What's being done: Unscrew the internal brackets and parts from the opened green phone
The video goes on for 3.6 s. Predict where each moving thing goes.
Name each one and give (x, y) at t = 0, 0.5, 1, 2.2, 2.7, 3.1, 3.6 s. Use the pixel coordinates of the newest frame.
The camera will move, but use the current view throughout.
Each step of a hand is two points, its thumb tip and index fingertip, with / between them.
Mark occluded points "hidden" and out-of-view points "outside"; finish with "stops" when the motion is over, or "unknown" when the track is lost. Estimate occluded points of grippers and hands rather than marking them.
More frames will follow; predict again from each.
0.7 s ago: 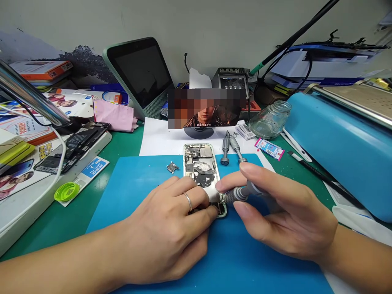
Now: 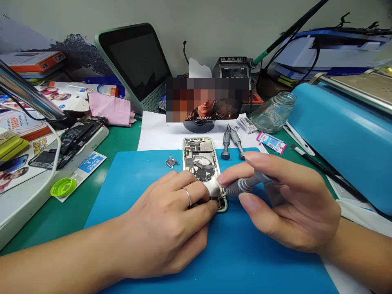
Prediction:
gray precision screwdriver: (245, 185) (251, 179) (253, 182) (243, 187) (240, 184) (264, 144) (257, 151)
left hand: (209, 215)/(213, 216) (214, 225)/(217, 215) (203, 237)/(214, 219) (205, 230)/(214, 217) (205, 230)/(213, 217) (208, 233)/(214, 219) (207, 219)/(213, 217)
right hand: (240, 190)/(248, 150) (243, 185)/(261, 145) (243, 191)/(262, 147) (238, 197)/(245, 153) (238, 193)/(246, 151) (254, 148)/(277, 104) (245, 153)/(256, 119)

